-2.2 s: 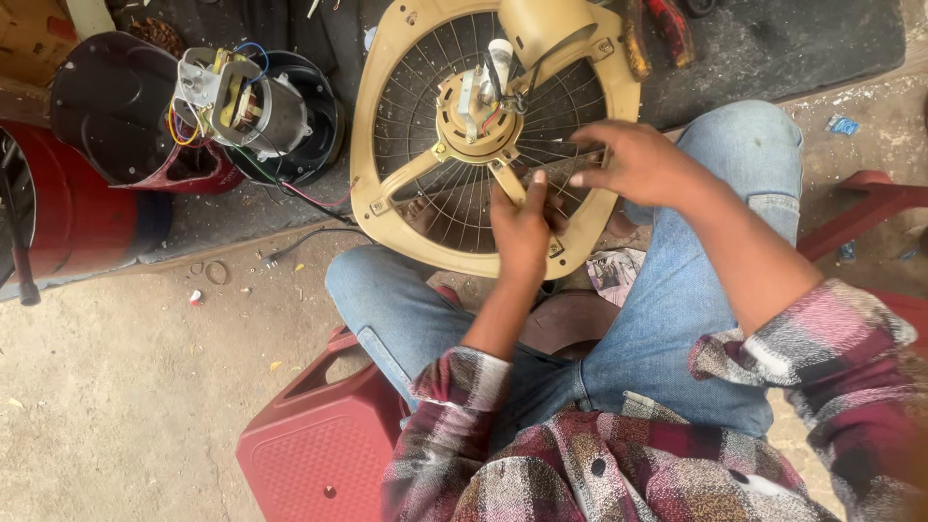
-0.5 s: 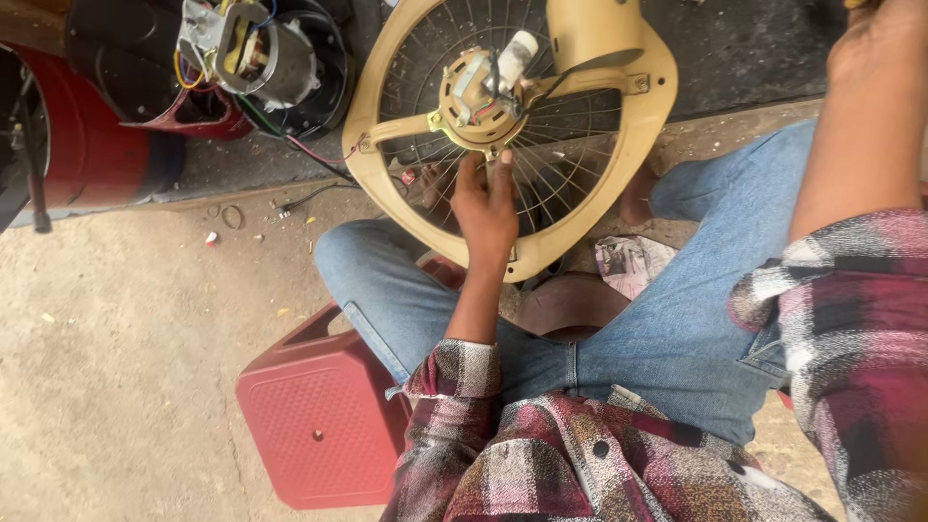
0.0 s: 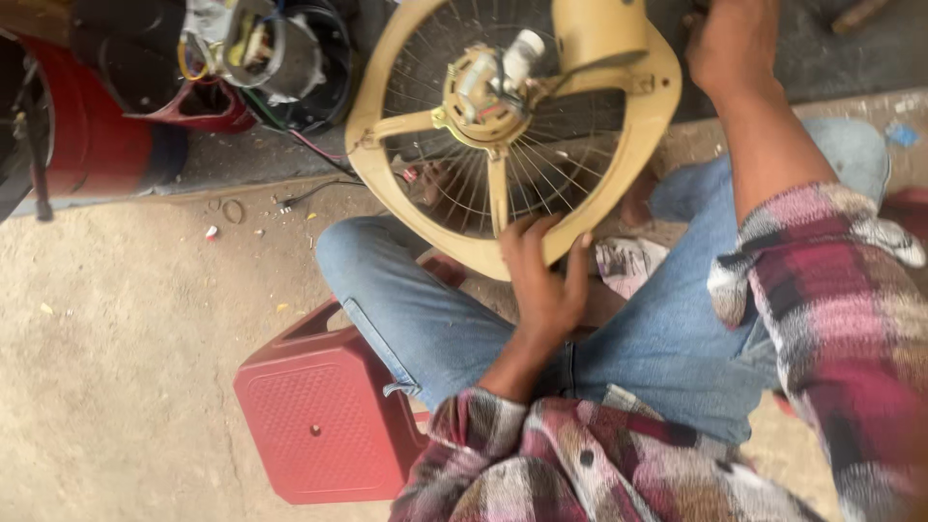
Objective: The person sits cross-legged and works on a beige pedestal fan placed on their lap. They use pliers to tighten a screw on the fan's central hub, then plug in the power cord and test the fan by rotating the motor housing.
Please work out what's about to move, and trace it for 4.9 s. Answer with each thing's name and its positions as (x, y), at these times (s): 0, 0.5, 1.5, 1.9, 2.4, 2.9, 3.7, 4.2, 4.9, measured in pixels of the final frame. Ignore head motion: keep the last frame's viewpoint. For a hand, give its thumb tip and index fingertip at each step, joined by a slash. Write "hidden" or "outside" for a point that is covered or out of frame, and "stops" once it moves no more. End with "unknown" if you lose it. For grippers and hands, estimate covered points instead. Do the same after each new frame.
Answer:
beige fan housing with motor: (505, 113) (504, 111) (512, 57) (502, 57) (493, 48) (493, 48) (493, 48) (493, 48) (484, 39)
small metal screw with nut: hidden hidden hidden (583, 205) (553, 197) (552, 191) (548, 188) (498, 98) hidden
left hand: (584, 238)/(552, 211) (452, 227)/(446, 227) (441, 187)/(430, 181) (411, 169)/(378, 168) (548, 208)/(547, 185) (544, 190)/(542, 183) (538, 189)/(538, 176) (494, 102)/(500, 94) (503, 86)/(511, 75)
right hand: (706, 22)/(703, 12) (656, 58)/(667, 44) (619, 177)/(621, 169) (581, 213)/(583, 204) (568, 194)/(560, 187) (558, 201)/(556, 179) (564, 190)/(560, 178) (533, 111)/(544, 81) (508, 102)/(522, 107)

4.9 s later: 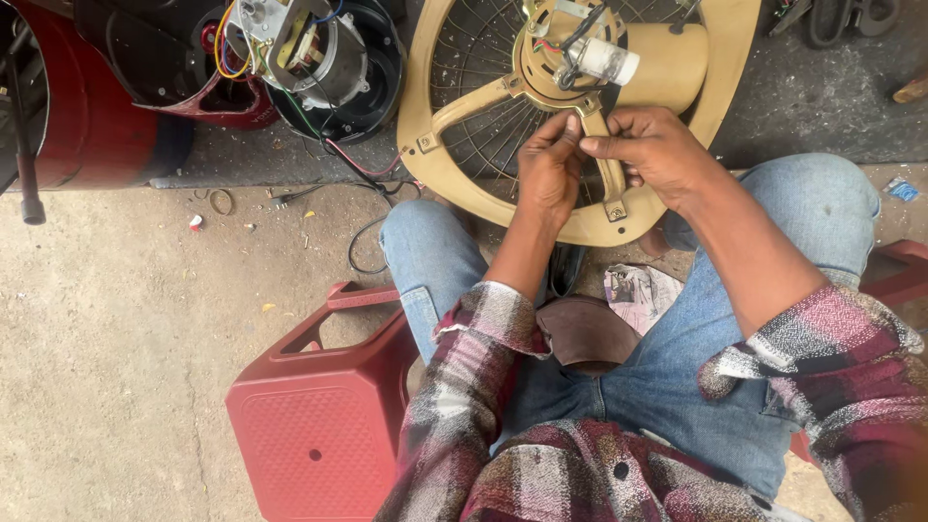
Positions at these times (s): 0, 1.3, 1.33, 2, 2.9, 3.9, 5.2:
left hand: (571, 121)/(580, 110) (570, 118)/(563, 113) (570, 118)/(563, 114) (569, 115)/(561, 114) (577, 107)/(563, 109) stops
right hand: (588, 144)/(601, 151) (590, 145)/(599, 151) (590, 145)/(598, 151) (588, 145)/(595, 149) (599, 144)/(606, 154) (608, 107)/(626, 85) (594, 112)/(598, 102)

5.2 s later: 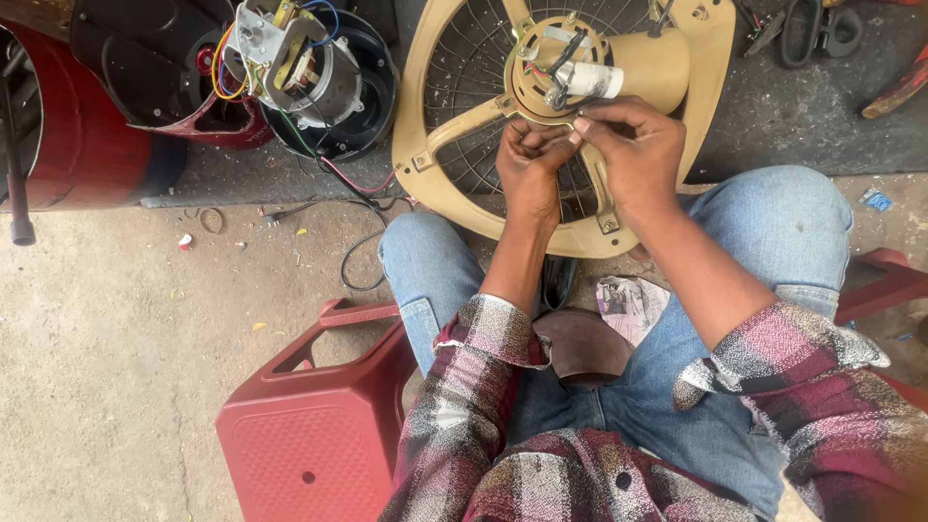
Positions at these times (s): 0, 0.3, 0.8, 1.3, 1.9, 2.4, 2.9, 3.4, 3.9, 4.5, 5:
left hand: (575, 138)/(547, 120) (576, 137)/(548, 119) (572, 139)/(547, 121) (572, 139)/(547, 121) (572, 141)/(547, 121) (571, 139)/(546, 120) (568, 138)/(547, 118) (568, 138)/(547, 123) (568, 141)/(546, 122) (565, 137)/(547, 119) (552, 147)/(546, 121)

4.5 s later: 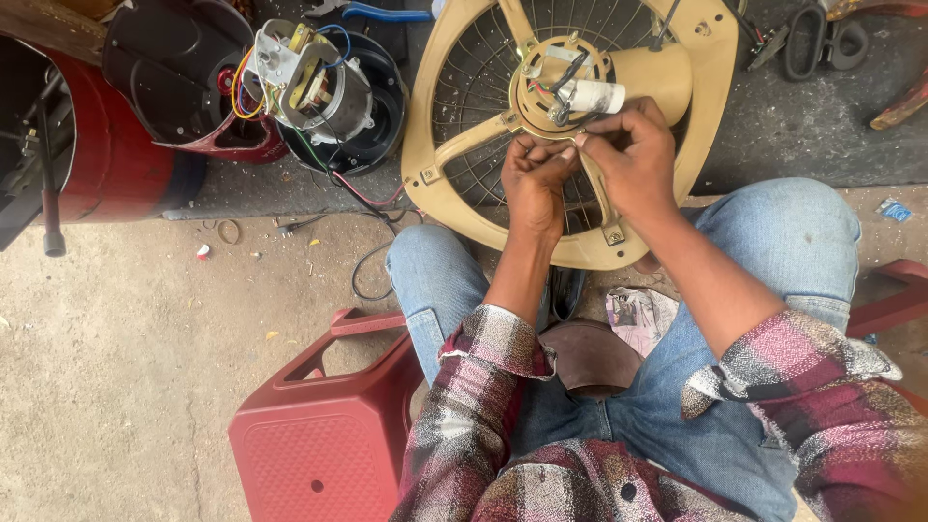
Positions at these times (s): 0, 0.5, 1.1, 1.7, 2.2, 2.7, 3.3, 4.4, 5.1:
blue-handled pliers: (357, 10) (357, 10) (357, 10) (357, 10) outside outside (729, 274) (607, 198) (608, 200)
left hand: (567, 152)/(549, 134) (555, 161)/(548, 136) (550, 161)/(552, 138) (433, 2)/outside outside outside (581, 180)/(580, 190) (593, 188)/(590, 150) (595, 188)/(590, 158)
right hand: (581, 139)/(591, 135) (578, 133)/(594, 131) (581, 135)/(595, 134) (636, 114)/(654, 93) (641, 108)/(657, 85) (659, 94)/(674, 72) (709, 306)/(689, 272) (639, 253)/(647, 203) (632, 256)/(646, 215)

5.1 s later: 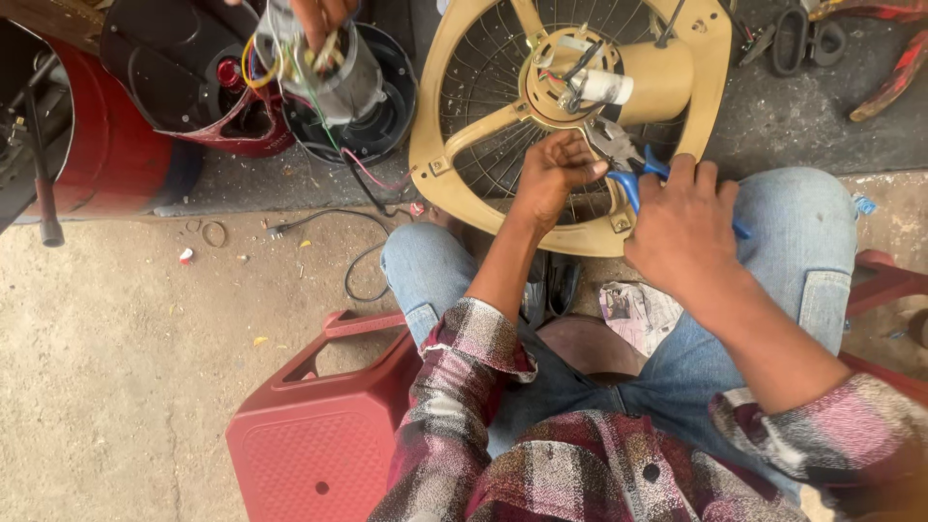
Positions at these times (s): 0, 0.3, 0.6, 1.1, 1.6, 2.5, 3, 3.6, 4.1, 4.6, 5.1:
blue-handled pliers: (638, 168) (651, 141) (657, 139) (643, 158) (638, 168) (631, 181) (646, 183) (679, 186) (647, 127) (658, 126) (656, 134)
left hand: (603, 172)/(598, 142) (602, 171)/(604, 143) (606, 172)/(608, 141) (602, 171)/(604, 143) (602, 170)/(604, 143) (599, 171)/(603, 141) (595, 169)/(601, 138) (601, 154)/(593, 132) (594, 154)/(587, 135) (593, 148)/(592, 138) (592, 140)/(595, 133)
right hand: (645, 234)/(658, 194) (691, 195)/(673, 158) (698, 195)/(682, 156) (667, 219)/(667, 175) (654, 227)/(663, 189) (636, 245)/(653, 208) (684, 241)/(677, 201) (633, 238)/(639, 183) (626, 194)/(611, 128) (631, 194)/(616, 134) (643, 205)/(634, 177)

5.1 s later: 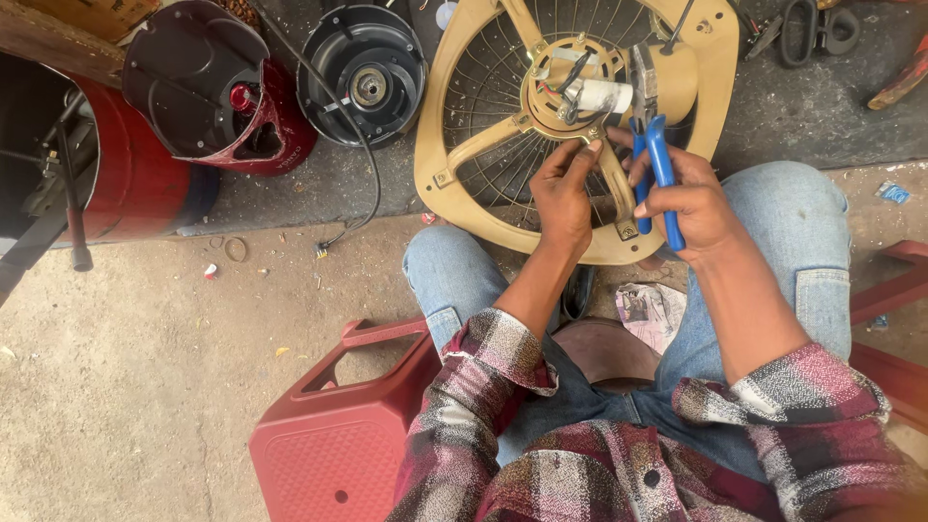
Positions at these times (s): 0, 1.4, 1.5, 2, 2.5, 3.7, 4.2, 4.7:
blue-handled pliers: (652, 142) (792, 109) stops
right hand: (647, 211)/(637, 182) (728, 152)/(774, 114) (700, 151)/(734, 105) (615, 124)/(599, 65) (616, 107)/(605, 60) (608, 149)/(603, 130) (597, 143)/(600, 131) (598, 147)/(603, 136)

